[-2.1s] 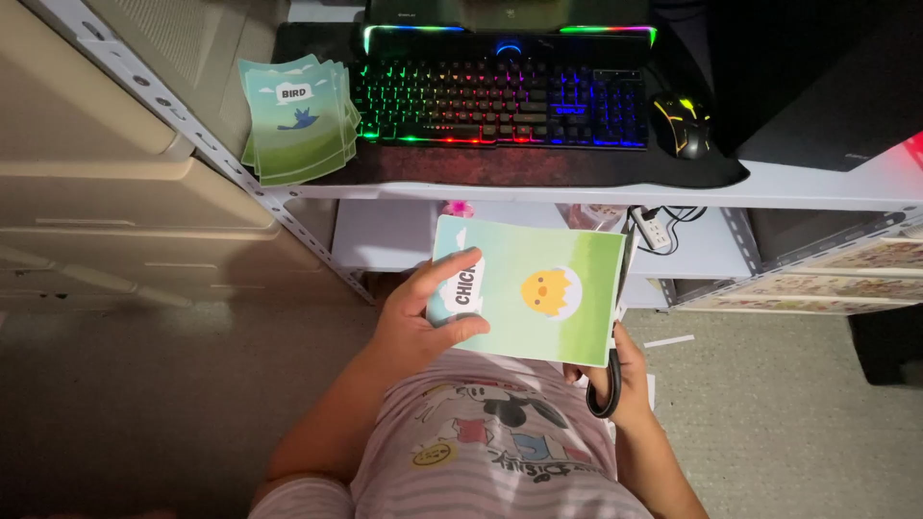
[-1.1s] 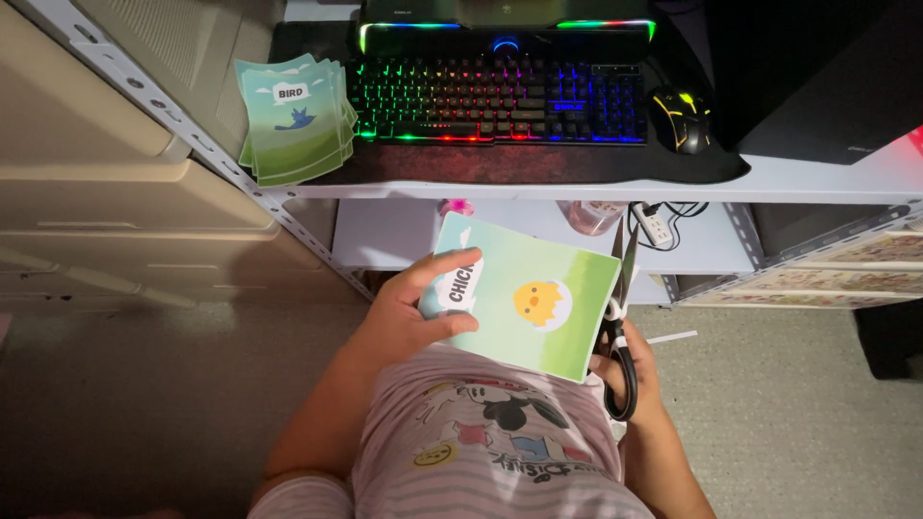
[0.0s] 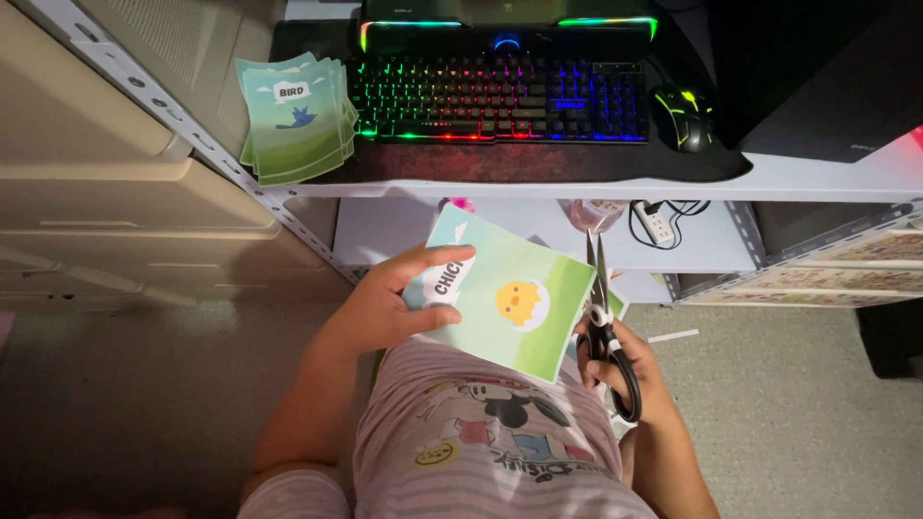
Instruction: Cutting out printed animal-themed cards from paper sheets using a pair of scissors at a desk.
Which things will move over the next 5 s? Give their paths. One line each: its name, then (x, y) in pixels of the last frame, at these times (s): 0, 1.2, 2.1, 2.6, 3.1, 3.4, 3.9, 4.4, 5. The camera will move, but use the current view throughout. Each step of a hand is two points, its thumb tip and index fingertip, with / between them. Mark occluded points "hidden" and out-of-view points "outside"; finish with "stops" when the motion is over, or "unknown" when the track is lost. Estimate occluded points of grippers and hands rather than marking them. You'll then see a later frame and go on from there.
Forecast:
chick picture card: (502, 294) (498, 292) (373, 164) (298, 109) stops
bee picture card sheet: (606, 308) (596, 303) (563, 315) (568, 314) (573, 308) (583, 302) (717, 279) (656, 281) (559, 218)
black-handled scissors: (600, 316) (596, 320) (613, 313) (630, 314) (623, 314) (633, 305) (744, 297) (709, 332) (708, 272)
left hand: (463, 313)/(471, 248) (458, 308)/(474, 244) (373, 138)/(366, 76) (350, 50)/outside (516, 314)/(498, 315) (592, 292)/(585, 278) (609, 299)/(617, 259) (579, 319)/(581, 260) (518, 245)/(512, 212)
right hand: (587, 365)/(576, 331) (585, 366)/(573, 330) (598, 348)/(595, 320) (613, 335)/(623, 315) (605, 338)/(625, 320) (610, 334)/(630, 308) (728, 329)/(765, 298) (679, 337)/(712, 305) (650, 297)/(689, 258)

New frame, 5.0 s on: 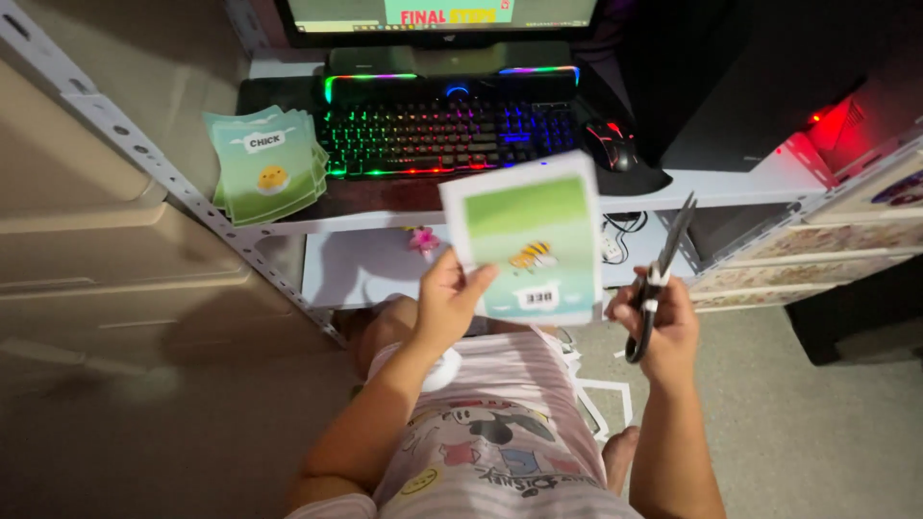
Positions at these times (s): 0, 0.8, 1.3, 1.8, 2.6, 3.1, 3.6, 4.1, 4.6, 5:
bee picture card sheet: (525, 245) (482, 219) (436, 195) (451, 233) (456, 243) (450, 243) (427, 244) (449, 244) stops
black-handled scissors: (656, 280) (584, 326) (530, 377) (534, 338) (533, 340) (528, 339) (508, 328) (523, 336) stops
left hand: (492, 272)/(483, 243) (463, 278)/(438, 234) (453, 257)/(448, 246) (500, 299)/(486, 283) (498, 308)/(477, 283) (486, 306)/(468, 283) (469, 311)/(440, 285) (490, 314)/(453, 284) stops
right hand: (612, 307)/(639, 270) (575, 378)/(556, 329) (557, 428)/(508, 391) (547, 390)/(507, 348) (536, 393)/(509, 351) (525, 392)/(506, 343) (513, 391)/(484, 320) (533, 402)/(490, 338) stops

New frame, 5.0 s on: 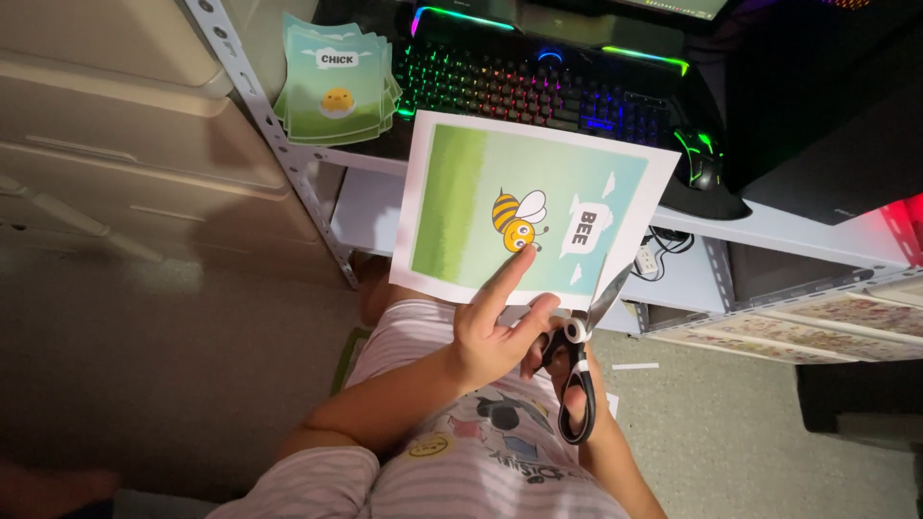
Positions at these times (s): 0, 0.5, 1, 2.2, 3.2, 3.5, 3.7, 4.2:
bee picture card sheet: (526, 218) (527, 220) (529, 220) (526, 221) (550, 244) (551, 247) (550, 247) (556, 258)
black-handled scissors: (577, 330) (578, 329) (577, 328) (575, 325) (599, 324) (599, 326) (599, 326) (611, 330)
left hand: (551, 297)/(523, 257) (554, 299)/(526, 258) (555, 301)/(531, 263) (554, 302)/(532, 264) (566, 327)/(550, 283) (566, 328)/(549, 286) (566, 331)/(549, 287) (570, 339)/(556, 292)
right hand: (578, 399)/(537, 325) (575, 389)/(543, 325) (575, 390)/(539, 332) (565, 377)/(541, 333) (562, 357)/(556, 332) (560, 352)/(557, 330) (561, 351)/(557, 332) (571, 340)/(573, 327)

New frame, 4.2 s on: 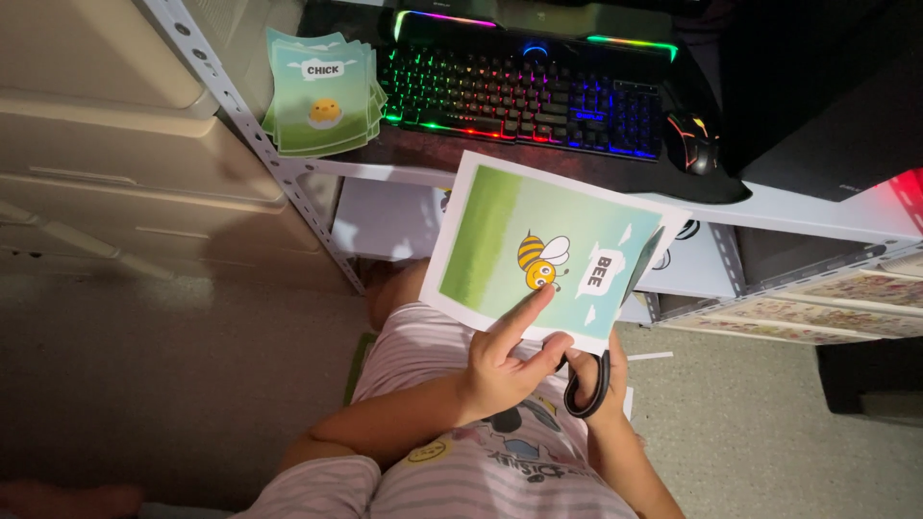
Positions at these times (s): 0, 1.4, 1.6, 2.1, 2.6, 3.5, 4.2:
bee picture card sheet: (547, 257) (520, 221) (520, 209) (518, 222) (522, 239) (528, 242) (528, 248)
left hand: (566, 338)/(548, 291) (519, 275)/(514, 243) (518, 289)/(512, 258) (519, 290)/(512, 257) (519, 300)/(518, 268) (519, 305)/(514, 270) (515, 300)/(506, 263)
right hand: (569, 338)/(571, 324) (572, 358)/(564, 324) (571, 369)/(560, 321) (577, 373)/(565, 312) (590, 366)/(579, 316) (597, 366)/(581, 344) (598, 365)/(580, 323)

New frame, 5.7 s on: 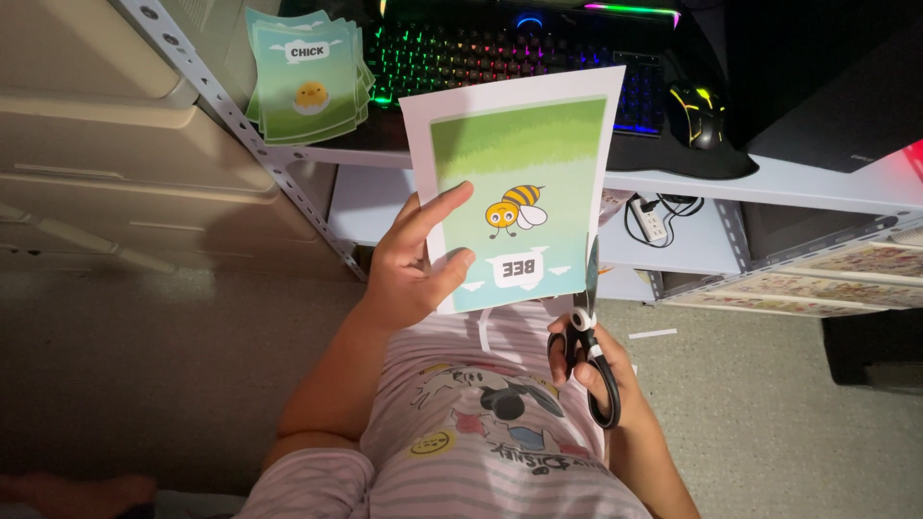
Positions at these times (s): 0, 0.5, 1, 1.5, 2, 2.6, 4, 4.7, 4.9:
bee picture card sheet: (513, 199) (514, 198) (514, 198) (515, 203) (532, 222) (547, 237) (551, 278) (555, 291) (556, 293)
black-handled scissors: (581, 317) (579, 316) (580, 314) (580, 314) (589, 315) (599, 318) (612, 315) (620, 315) (620, 314)
left hand: (463, 255)/(457, 195) (466, 254)/(461, 188) (469, 254)/(463, 186) (481, 262)/(465, 189) (492, 280)/(481, 213) (503, 291)/(499, 230) (517, 296)/(523, 238) (525, 309)/(529, 248) (523, 311)/(528, 249)
right hand: (577, 368)/(550, 326) (577, 367)/(549, 331) (573, 367)/(551, 330) (566, 363)/(552, 331) (569, 356)/(554, 323) (571, 351)/(557, 326) (584, 353)/(578, 314) stops

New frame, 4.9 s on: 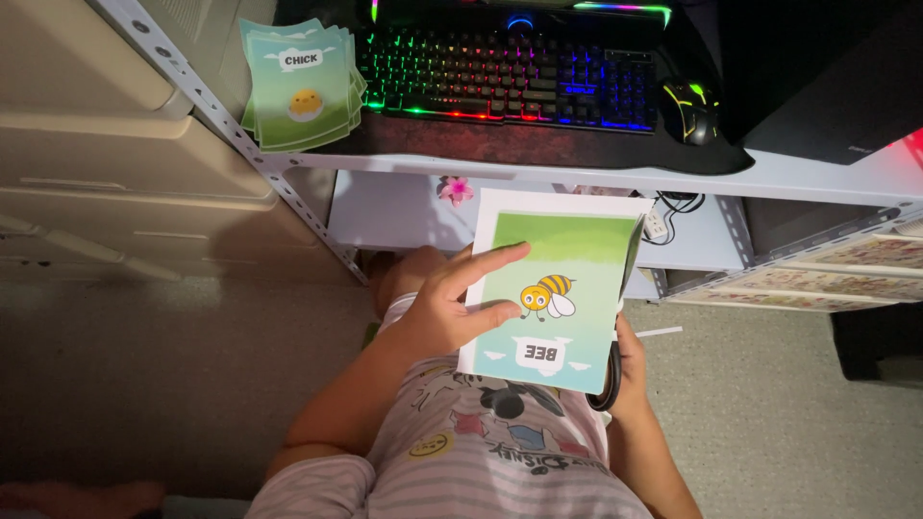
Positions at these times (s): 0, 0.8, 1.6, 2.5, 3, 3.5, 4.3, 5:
bee picture card sheet: (551, 291) (494, 229) (561, 243) (493, 186) (484, 213) (488, 218) (491, 217) (501, 229)
black-handled scissors: (619, 311) (594, 305) (691, 275) (550, 333) (571, 297) (571, 289) (575, 289) (581, 287)
left hand: (519, 310)/(522, 248) (454, 251)/(442, 196) (410, 256)/(460, 167) (521, 241)/(517, 226) (524, 254)/(546, 274) (528, 265)/(556, 279) (532, 265)/(561, 277) (541, 272)/(567, 284)
right hand: (574, 350)/(579, 315) (573, 344)/(575, 319) (614, 287)/(656, 270) (544, 389)/(521, 337) (550, 358)/(537, 300) (540, 350)/(532, 301) (543, 348)/(534, 302) (559, 341)/(552, 298)

